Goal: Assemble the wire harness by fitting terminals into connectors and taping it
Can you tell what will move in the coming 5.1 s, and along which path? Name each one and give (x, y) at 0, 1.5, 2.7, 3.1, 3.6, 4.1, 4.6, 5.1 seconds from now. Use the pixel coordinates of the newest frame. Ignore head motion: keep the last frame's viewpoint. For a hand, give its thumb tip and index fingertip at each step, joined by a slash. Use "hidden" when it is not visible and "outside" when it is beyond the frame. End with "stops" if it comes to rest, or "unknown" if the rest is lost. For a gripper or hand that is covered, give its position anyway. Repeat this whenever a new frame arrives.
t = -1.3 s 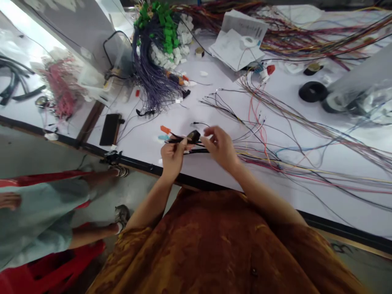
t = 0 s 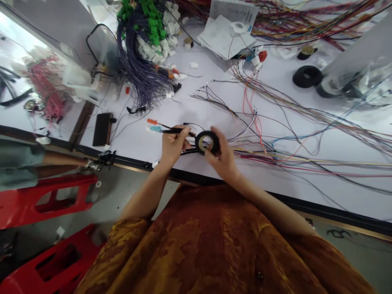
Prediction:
black tape roll: (207, 143) (220, 139) (204, 150) (199, 148) (224, 141) (204, 153) (215, 142) (224, 149)
multicolored wire harness with connectors: (196, 149) (207, 147) (213, 146) (218, 156) (212, 148) (211, 151) (211, 156) (213, 157)
left hand: (190, 127)/(191, 131) (200, 137)/(198, 139) (205, 135)/(203, 138) (209, 163)/(214, 164) (206, 144)/(208, 142) (211, 137)/(206, 142) (207, 156)/(207, 161) (208, 150)/(210, 152)
right hand: (206, 152)/(206, 133) (221, 136)/(222, 126) (214, 152)/(211, 148) (200, 148)/(198, 143) (225, 143)/(228, 135) (203, 166)/(205, 150) (216, 140)/(216, 133) (227, 150)/(227, 137)

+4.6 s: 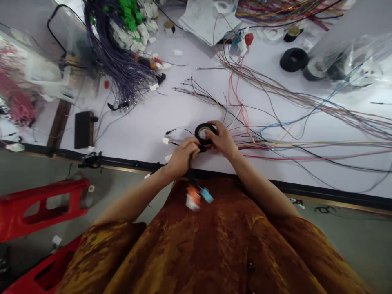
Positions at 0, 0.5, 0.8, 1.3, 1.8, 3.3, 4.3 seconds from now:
black tape roll: (206, 134) (215, 141) (215, 151) (199, 152) (195, 134) (216, 146) (255, 90)
multicolored wire harness with connectors: (202, 149) (204, 149) (203, 148) (211, 143) (207, 146) stops
left hand: (198, 149)/(199, 154) (199, 143)/(201, 145) (203, 137)/(201, 141) (210, 134)/(206, 138) (202, 150)/(208, 149) (203, 141)/(200, 144) (201, 143)/(203, 144)
right hand: (206, 131)/(206, 124) (218, 141)/(218, 128) (216, 156)/(215, 137) (200, 158)/(202, 141) (207, 133)/(204, 132) (213, 152)/(207, 142) (242, 86)/(248, 85)

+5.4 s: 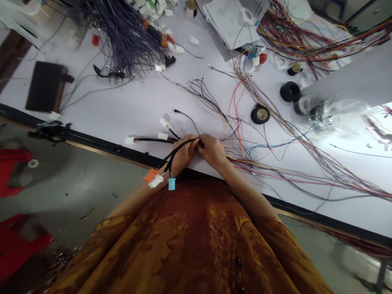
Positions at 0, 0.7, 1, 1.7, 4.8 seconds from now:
left hand: (198, 140)/(199, 142) (187, 147)/(189, 144) (189, 151)/(190, 142) (197, 151)/(200, 147) unknown
right hand: (199, 144)/(198, 143) (199, 150)/(198, 148) (199, 150)/(198, 146) (201, 154)/(203, 138) outside

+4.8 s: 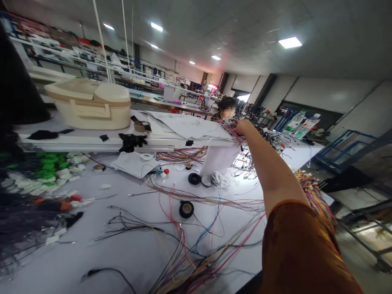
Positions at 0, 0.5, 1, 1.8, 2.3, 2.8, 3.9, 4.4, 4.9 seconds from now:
red wire with white connector: (235, 129) (264, 121) outside outside (141, 281) (140, 258) (144, 283) (143, 289) (143, 289)
right hand: (232, 131)/(236, 127) (273, 114)/(268, 112) outside (218, 278)/(210, 283) (165, 251)/(164, 243) (97, 283)/(98, 286) outside outside outside

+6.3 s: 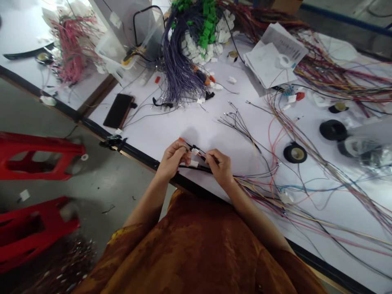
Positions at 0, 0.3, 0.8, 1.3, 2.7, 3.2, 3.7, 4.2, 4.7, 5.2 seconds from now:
black tape roll: (295, 153) (295, 153) (295, 153) (295, 153) (222, 160) (227, 152) (223, 153) (240, 161) (238, 153) (228, 170)
multicolored wire harness with connectors: (208, 170) (208, 170) (208, 170) (208, 170) (208, 170) (208, 170) (221, 165) (220, 166) (225, 167) (228, 169)
red wire with white connector: (240, 175) (239, 177) (242, 179) (246, 182) (251, 181) (220, 161) (222, 170) (226, 154) (239, 178) (232, 147)
left hand: (188, 147)/(186, 150) (193, 153)/(193, 142) (193, 153)/(189, 154) (203, 159)/(202, 152) (213, 145)/(211, 151) (216, 158)/(218, 159) (223, 172)/(224, 171) (226, 155)/(227, 153) (239, 172)/(237, 174) (239, 145)/(233, 146)
right hand: (206, 155)/(204, 160) (202, 156)/(200, 160) (204, 160)/(202, 163) (211, 158)/(208, 162) (221, 158)/(222, 153) (231, 151)/(228, 146) (228, 153)/(228, 149) (243, 162)/(246, 156) (243, 163)/(243, 159) (226, 177)/(234, 161)

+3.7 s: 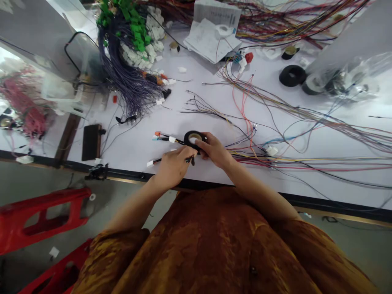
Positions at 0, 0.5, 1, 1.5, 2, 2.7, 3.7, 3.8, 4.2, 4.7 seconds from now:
black tape roll: (195, 140) (213, 141) (206, 135) (206, 153) (202, 148) (224, 145) (218, 137) (221, 141) (227, 149) (239, 139)
multicolored wire harness with connectors: (207, 153) (208, 153) (211, 152) (216, 153) (214, 153) (215, 152) (219, 150) (217, 151) (214, 152) (216, 138)
red wire with white connector: (192, 155) (195, 139) (212, 157) (198, 131) (230, 172) (201, 130) (221, 169) (208, 165) (195, 130) (207, 121)
left hand: (194, 157)/(195, 156) (195, 141)/(197, 139) (209, 151)/(210, 153) (203, 126)/(200, 130) (216, 163)/(220, 164) (208, 143)/(210, 138) (215, 158)/(219, 161) (212, 156)/(215, 159) (211, 145)/(212, 144) (218, 134)/(214, 139)
right hand: (196, 138)/(198, 135) (213, 140)/(217, 134) (212, 142)/(213, 138) (205, 160)/(208, 143) (207, 145)/(207, 140) (222, 149)/(225, 136) (226, 141)/(229, 138) (222, 140)/(226, 134) (228, 150)/(229, 139) (236, 147)/(245, 125)

